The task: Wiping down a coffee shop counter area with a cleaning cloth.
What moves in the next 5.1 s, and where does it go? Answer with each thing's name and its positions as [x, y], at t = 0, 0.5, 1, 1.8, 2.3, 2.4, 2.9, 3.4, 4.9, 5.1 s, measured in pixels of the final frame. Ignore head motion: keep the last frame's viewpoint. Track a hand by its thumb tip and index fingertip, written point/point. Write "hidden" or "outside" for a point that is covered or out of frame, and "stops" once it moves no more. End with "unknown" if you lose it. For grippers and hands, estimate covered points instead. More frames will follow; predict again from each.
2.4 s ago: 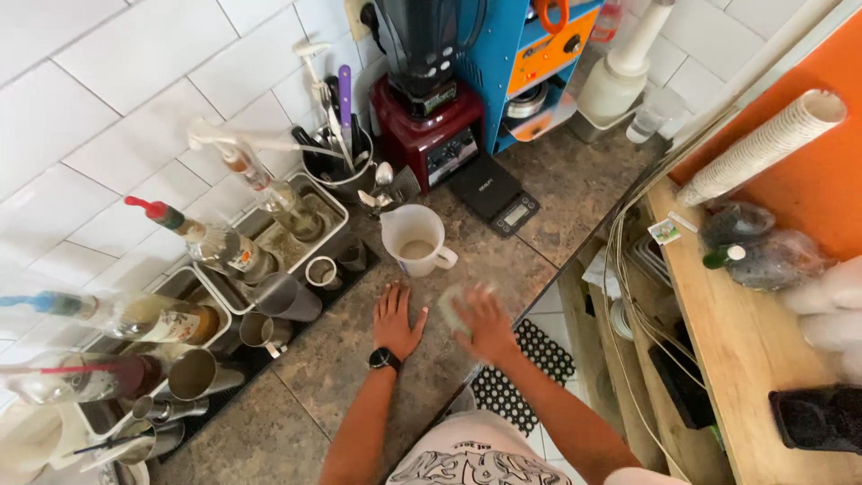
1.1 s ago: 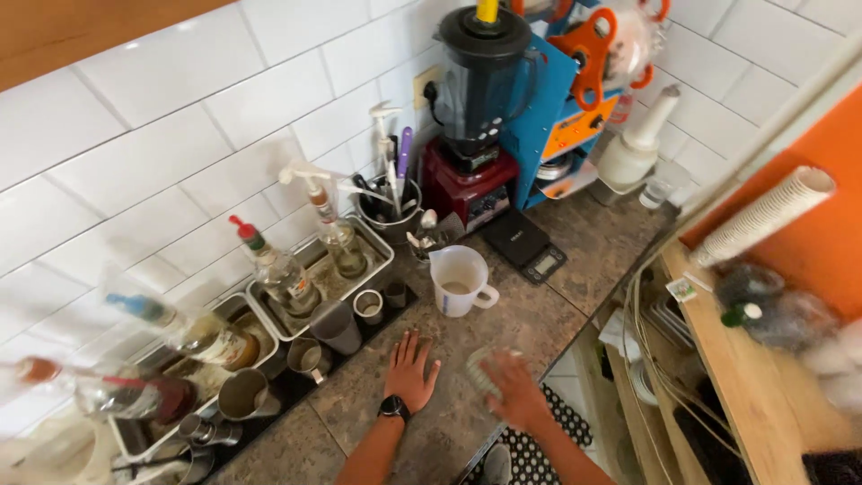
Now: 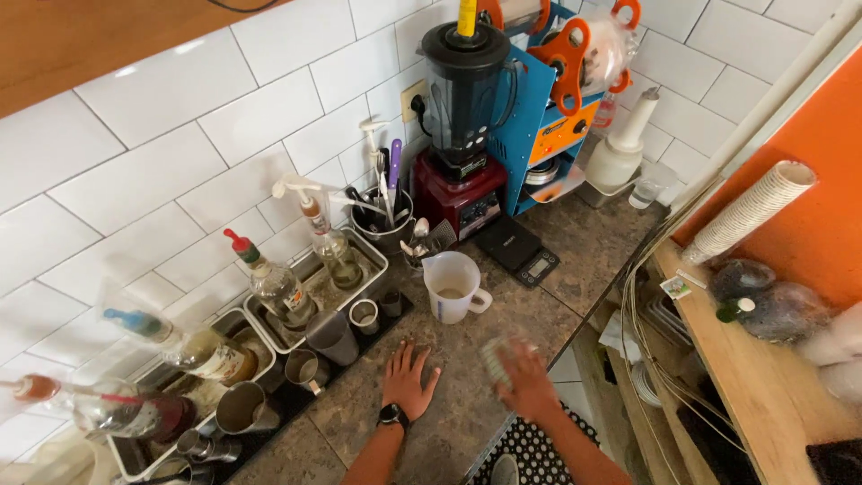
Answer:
green checked cleaning cloth: [501, 360] [493, 367] [477, 378] [503, 341] [506, 340] [493, 342] [499, 340] [508, 340] [472, 388] [515, 355]
right hand: [490, 383]/[494, 348] [484, 387]/[485, 354] [471, 401]/[471, 366] [490, 359]/[499, 332] [494, 359]/[502, 328] [482, 362]/[492, 330] [485, 362]/[497, 331] [494, 356]/[505, 327] [471, 409]/[468, 372] [505, 374]/[510, 341]

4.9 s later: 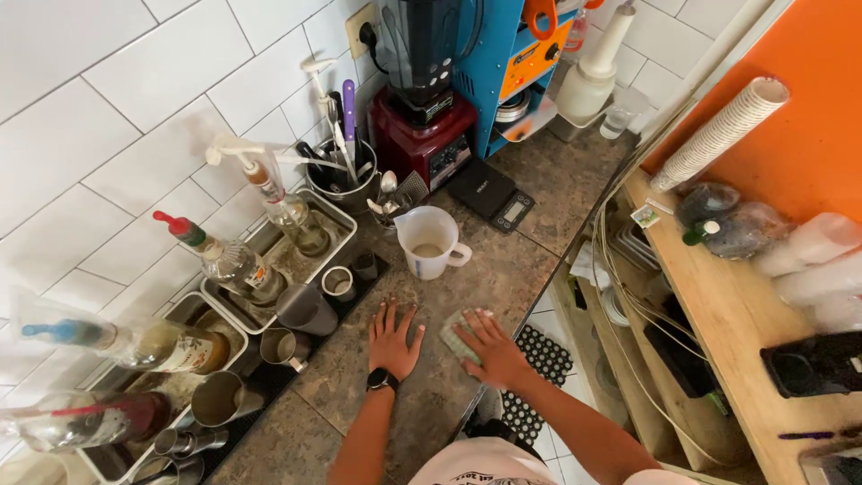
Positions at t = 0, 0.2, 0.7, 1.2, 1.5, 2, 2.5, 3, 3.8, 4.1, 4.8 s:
green checked cleaning cloth: [461, 335] [500, 297] [476, 314] [480, 325] [552, 230] [532, 256] [527, 266] [537, 244] [550, 234] [547, 224] [547, 221]
left hand: [423, 327]/[415, 305] [426, 328]/[417, 305] [424, 323]/[414, 305] [428, 332]/[411, 317] [473, 324]/[464, 298] [493, 297]/[479, 275] [508, 276]/[487, 248] stops
right hand: [462, 356]/[455, 321] [492, 316]/[495, 284] [476, 339]/[469, 304] [489, 346]/[473, 318] [544, 245]/[544, 223] [538, 275]/[524, 251] [532, 285]/[517, 261] [538, 262]/[529, 236] [546, 247]/[540, 226] [538, 236]/[540, 209] [536, 236]/[543, 209]

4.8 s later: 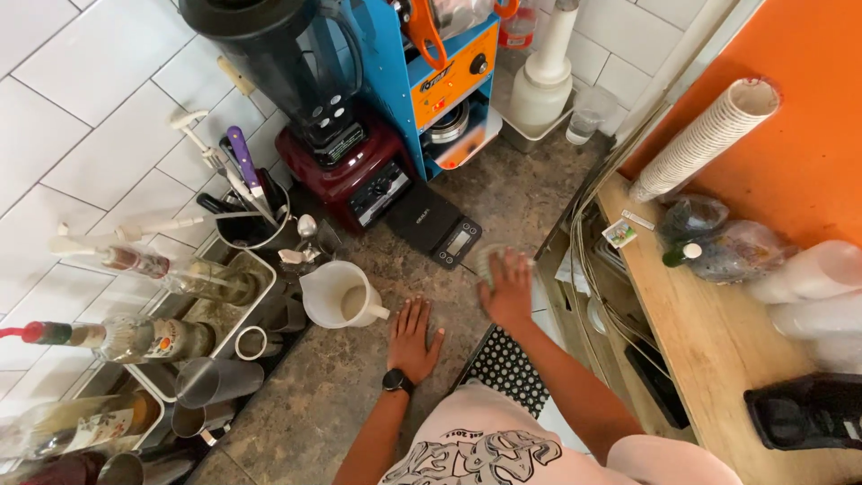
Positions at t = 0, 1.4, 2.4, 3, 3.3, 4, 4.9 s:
green checked cleaning cloth: [493, 265] [471, 298] [471, 298] [520, 232] [500, 269] [508, 245] [486, 293]
right hand: [481, 281]/[489, 252] [478, 151]/[473, 145] [456, 243]/[450, 229] [496, 250]/[494, 231] [486, 277]/[497, 252] [490, 254]/[509, 220] [474, 305]/[480, 266]

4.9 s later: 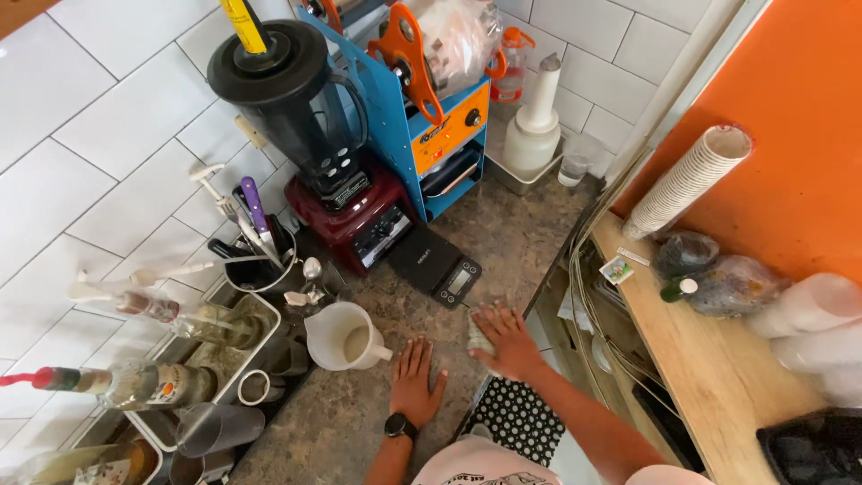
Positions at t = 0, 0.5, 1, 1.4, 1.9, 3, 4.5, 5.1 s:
green checked cleaning cloth: [483, 334] [492, 299] [491, 308] [501, 310] [478, 339] [435, 406] [459, 347] [399, 396]
translucent plastic measuring jug: [343, 337] [343, 337] [343, 337] [343, 337] [343, 337] [374, 321] [387, 274] [387, 274]
left hand: [445, 372]/[429, 341] [443, 372]/[429, 340] [443, 371]/[428, 339] [441, 369]/[428, 340] [440, 372]/[431, 345] [392, 350]/[355, 324] [380, 397]/[363, 368] [414, 402]/[397, 368]
right hand: [473, 346]/[478, 307] [485, 306]/[490, 274] [477, 319]/[490, 283] [485, 326]/[499, 291] [463, 353]/[478, 318] [422, 424]/[428, 383] [440, 358]/[458, 323] [454, 356]/[471, 330]

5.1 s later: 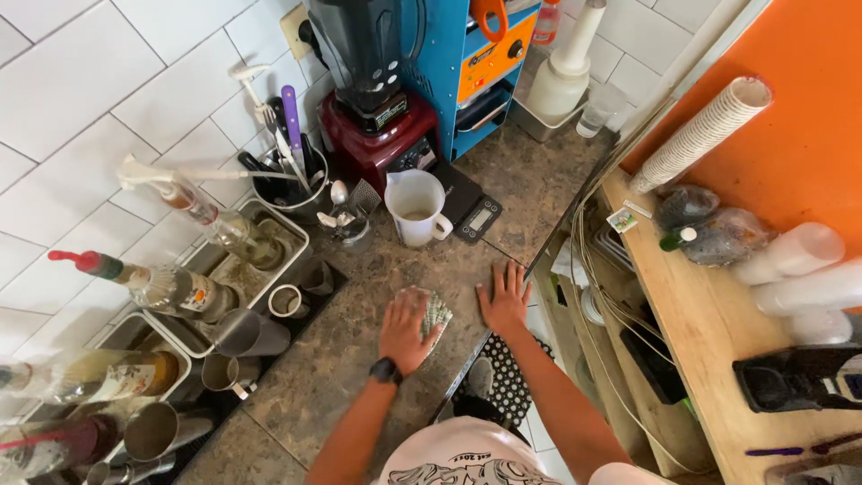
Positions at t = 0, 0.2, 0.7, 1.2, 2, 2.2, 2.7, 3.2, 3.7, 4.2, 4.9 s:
green checked cleaning cloth: [428, 317] [425, 299] [434, 313] [448, 326] [408, 295] [425, 286] [411, 277] [406, 297] [425, 324] [456, 323] [426, 324]
left hand: [441, 323]/[425, 292] [439, 308]/[423, 276] [443, 322]/[439, 292] [456, 333]/[454, 301] [419, 301]/[409, 273] [438, 294]/[424, 268] [428, 288]/[415, 263] [422, 306]/[408, 279] [437, 335]/[429, 304] [463, 328]/[455, 298] [435, 334]/[426, 303]

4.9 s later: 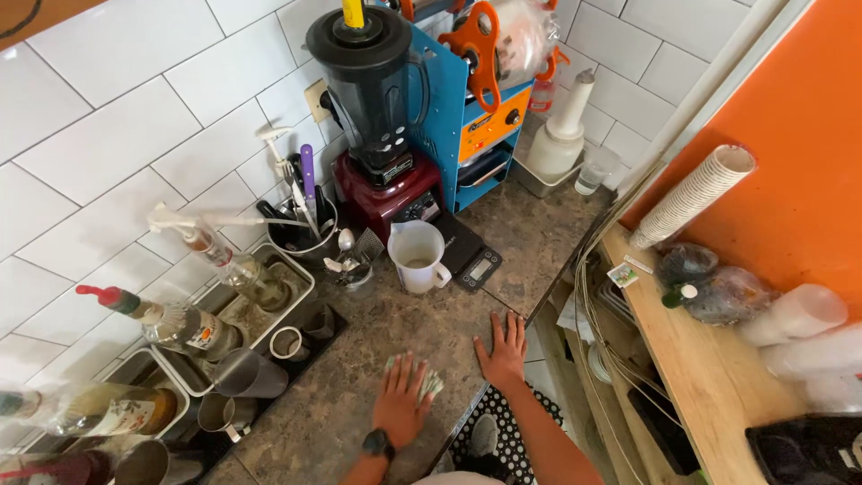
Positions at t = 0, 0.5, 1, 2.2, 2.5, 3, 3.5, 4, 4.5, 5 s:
green checked cleaning cloth: [420, 379] [424, 332] [403, 371] [487, 334] [527, 277] [531, 281] [540, 273] [538, 273] [533, 272] [527, 277]
left hand: [430, 389]/[421, 356] [436, 344]/[427, 318] [415, 381]/[403, 350] [412, 360]/[400, 334] [411, 355]/[398, 334] [461, 337]/[459, 329] [475, 312]/[481, 304] [479, 304]/[485, 300] [461, 326]/[459, 316] [424, 318]/[402, 307]
right hand: [476, 338]/[494, 313] [476, 338]/[492, 312] [477, 337]/[493, 313] [483, 354]/[485, 325] [512, 295]/[517, 269] [519, 300]/[521, 274] [525, 292]/[529, 268] [524, 292]/[528, 268] stops

